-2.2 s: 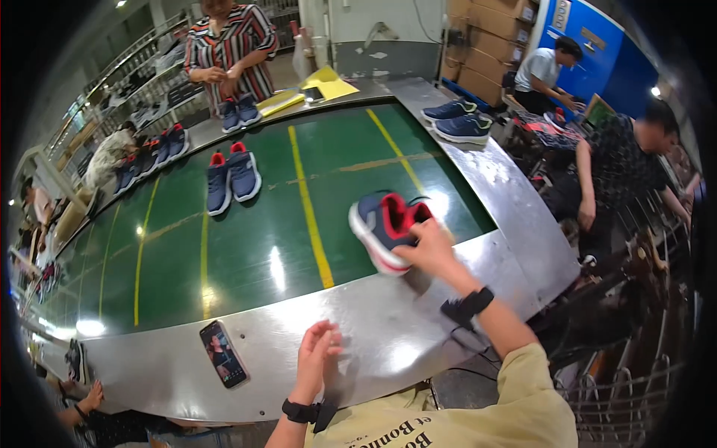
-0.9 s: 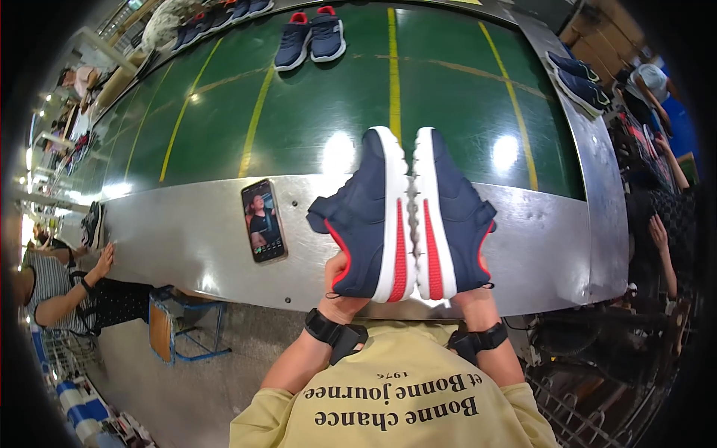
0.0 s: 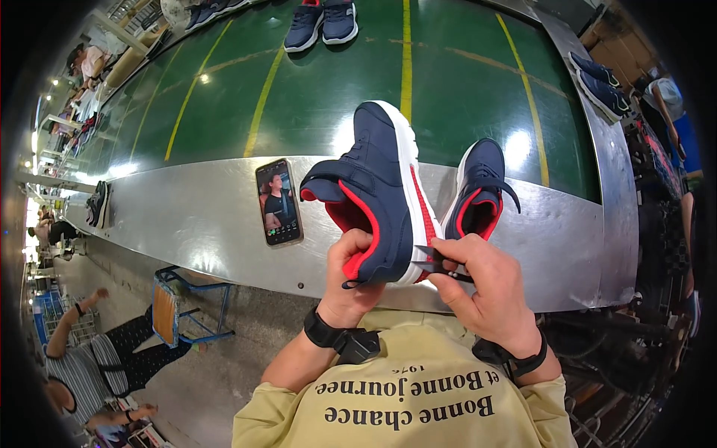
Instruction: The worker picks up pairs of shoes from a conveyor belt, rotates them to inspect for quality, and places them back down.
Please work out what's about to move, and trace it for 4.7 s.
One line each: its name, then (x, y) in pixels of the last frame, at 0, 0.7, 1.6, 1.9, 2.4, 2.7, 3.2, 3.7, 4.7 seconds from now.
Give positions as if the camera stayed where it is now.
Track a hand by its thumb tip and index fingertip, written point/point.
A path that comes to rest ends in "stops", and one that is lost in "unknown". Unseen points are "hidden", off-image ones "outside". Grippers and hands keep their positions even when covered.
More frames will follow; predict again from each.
navy sneaker with red lining: (370, 196) (374, 195) (371, 193) (368, 190) (379, 193) (386, 194) (397, 197) (375, 199) (383, 195)
navy sneaker with red lining: (477, 193) (477, 193) (474, 197) (507, 193) (484, 220) (466, 212) (470, 211) (444, 193) (441, 194)
small black thread snips: (439, 264) (416, 270) hidden hidden hidden hidden (508, 215) (492, 202) hidden
left hand: (368, 235)/(377, 242) (370, 242)/(380, 250) (367, 203)/(335, 173) (356, 197)/(329, 179) (338, 188)/(318, 176) (390, 186)/(376, 161) (391, 214)/(390, 188) (370, 193)/(389, 182) (362, 206)/(361, 195)
right hand: (434, 277)/(440, 242) (418, 282)/(426, 259) (483, 223)/(502, 203) (505, 226)/(508, 198) (501, 197)/(502, 187) (470, 189)/(479, 185) (493, 223)/(493, 207) (484, 194)/(468, 186) (440, 259)/(439, 229)

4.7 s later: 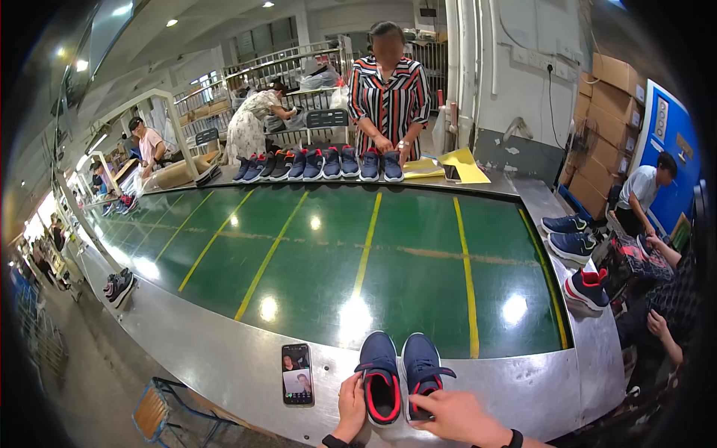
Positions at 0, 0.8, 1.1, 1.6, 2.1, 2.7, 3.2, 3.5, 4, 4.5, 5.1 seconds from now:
navy sneaker with red lining: (379, 375) (437, 255) (428, 216) stops
navy sneaker with red lining: (422, 375) (453, 229) (455, 222) stops
navy sneaker with red lining: (586, 290) (586, 290) (586, 290) (586, 290) (586, 290) (586, 290) (586, 290) (586, 290) (586, 290) (513, 310) (486, 318)
navy sneaker with red lining: hidden hidden hidden hidden hidden (601, 312) (601, 312) (601, 312) (601, 312) (601, 312) (525, 314)
small black thread snips: hidden hidden hidden (430, 358) (422, 409) (430, 413) (419, 418) (412, 421) hidden hidden hidden
left hand: (360, 382)/(360, 374) (368, 410)/(370, 404) (366, 412)/(370, 406) (360, 394)/(363, 390) (402, 415)/(406, 405) (418, 412)/(425, 406) (420, 419)/(428, 412) (402, 418)/(410, 415) (400, 417)/(406, 413) (401, 413)/(406, 411) (409, 408)/(408, 398)
right hand: (418, 421)/(417, 401) (452, 217)/(450, 222) (429, 199)/(422, 202) (421, 356)/(428, 365) (415, 409)/(416, 408) (422, 410)/(425, 410) (424, 418)/(426, 415) (407, 420)/(413, 418) (479, 376)/(480, 372) (514, 334)/(523, 323) (499, 348)/(512, 338)

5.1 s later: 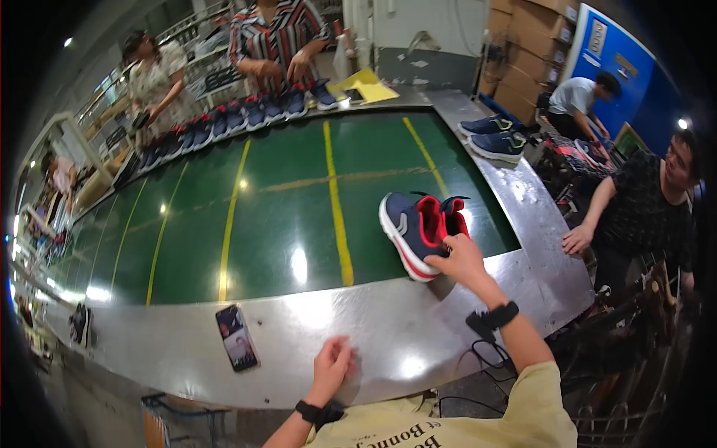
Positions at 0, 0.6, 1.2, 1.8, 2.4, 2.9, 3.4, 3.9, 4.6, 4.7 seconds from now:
navy sneaker with red lining: (410, 233) (303, 329) (307, 330) (308, 317) (319, 328) (320, 314) (332, 308) (358, 295) (333, 315) (330, 318)
navy sneaker with red lining: (453, 222) (362, 312) (377, 317) (378, 302) (390, 307) (386, 295) (383, 297) (376, 303) (355, 284) (363, 300)
left hand: (348, 347)/(346, 336) (304, 356)/(303, 335) (318, 366)/(319, 355) (312, 358)/(295, 326) (313, 326)/(298, 313) (297, 303)/(325, 296) (308, 314)/(330, 302) (321, 320)/(315, 302) (333, 318)/(323, 305) (344, 326)/(326, 308)
right hand: (429, 263)/(443, 251) (386, 322)/(397, 301) (397, 327)/(379, 323) (403, 334)/(400, 309) (403, 302)/(411, 292) (406, 285)/(381, 290) (411, 298)/(388, 298) (381, 311)/(385, 294) (354, 314)/(360, 297) (373, 315)/(377, 298)

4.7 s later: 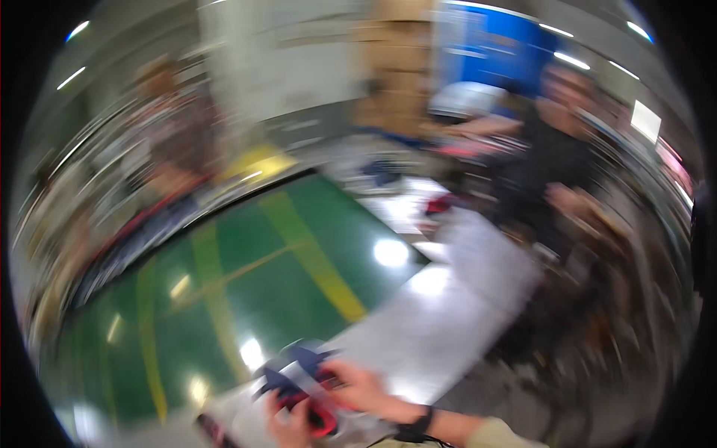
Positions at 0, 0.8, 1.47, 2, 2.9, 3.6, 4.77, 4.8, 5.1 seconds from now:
navy sneaker with red lining: (294, 398) (302, 378) (302, 389) (313, 331) (269, 252) stops
navy sneaker with red lining: (319, 372) (305, 379) (315, 375) (338, 363) (292, 231) stops
left hand: (312, 400)/(289, 389) (327, 386)/(314, 379) (330, 390)/(317, 378) (311, 425)/(302, 417) (320, 424)/(317, 421) (332, 405)/(325, 394) (355, 403)/(353, 397) stops
right hand: (333, 382)/(331, 366) (370, 412)/(345, 395) (375, 407)/(357, 395) (344, 332)/(341, 326) (305, 253)/(307, 255) (348, 371)/(347, 374) (356, 371)/(354, 370) (357, 369)/(355, 369) (392, 274)/(394, 262)

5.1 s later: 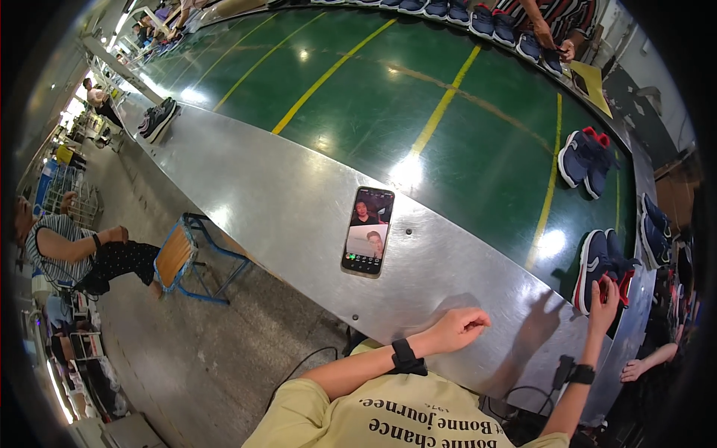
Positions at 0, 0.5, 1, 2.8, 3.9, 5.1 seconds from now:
navy sneaker with red lining: (592, 269) (591, 270) (609, 255) (446, 281) (442, 276) (472, 263)
navy sneaker with red lining: (618, 267) (618, 273) (621, 278) (511, 301) (505, 297) (518, 271)
left hand: (479, 328)/(486, 322) (467, 327)/(474, 322) (467, 321)/(473, 316) (433, 316)/(441, 301) (427, 264)/(413, 237) (457, 247)/(483, 251)
right hand: (594, 284)/(603, 278) (576, 309)/(592, 296) (588, 292)/(602, 282) (499, 322)/(494, 304) (556, 303)/(552, 304) (536, 278)/(508, 268)

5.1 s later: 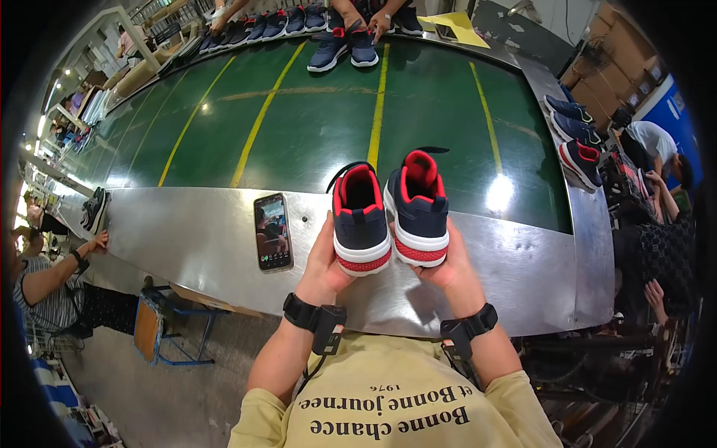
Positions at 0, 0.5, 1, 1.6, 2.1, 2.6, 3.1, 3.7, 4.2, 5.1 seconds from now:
navy sneaker with red lining: (361, 218) (362, 234) (358, 234) (361, 229) (374, 225) (468, 152) (451, 82) stops
navy sneaker with red lining: (418, 209) (411, 230) (418, 225) (417, 225) (415, 223) (481, 124) (472, 102) stops
navy sneaker with red lining: (580, 164) (580, 164) (580, 164) (580, 164) (580, 164) (580, 164) (580, 164) (580, 164) (580, 164) (461, 164)
navy sneaker with red lining: hidden hidden hidden hidden hidden (608, 159) (608, 159) (608, 159) (542, 181) (492, 143)
small black thread snips: hidden (456, 242) hidden hidden hidden hidden hidden (515, 234) hidden hidden
left hand: (341, 210)/(367, 204) (336, 240)/(336, 229) (332, 210)/(331, 203) (359, 252)/(367, 241) (371, 233)/(377, 213) (359, 281)/(360, 279) (349, 284)/(348, 278) (350, 273)/(347, 269) (353, 272)/(355, 270) (370, 271)/(371, 265)
right hand: (440, 207)/(407, 211) (442, 240)/(443, 234) (377, 305)/(384, 276) (387, 299)/(391, 274) (389, 299)/(391, 277) (476, 121)/(489, 132) (439, 80)/(428, 82) (506, 231)/(511, 222) (542, 213)/(544, 197) (487, 198)/(486, 196)

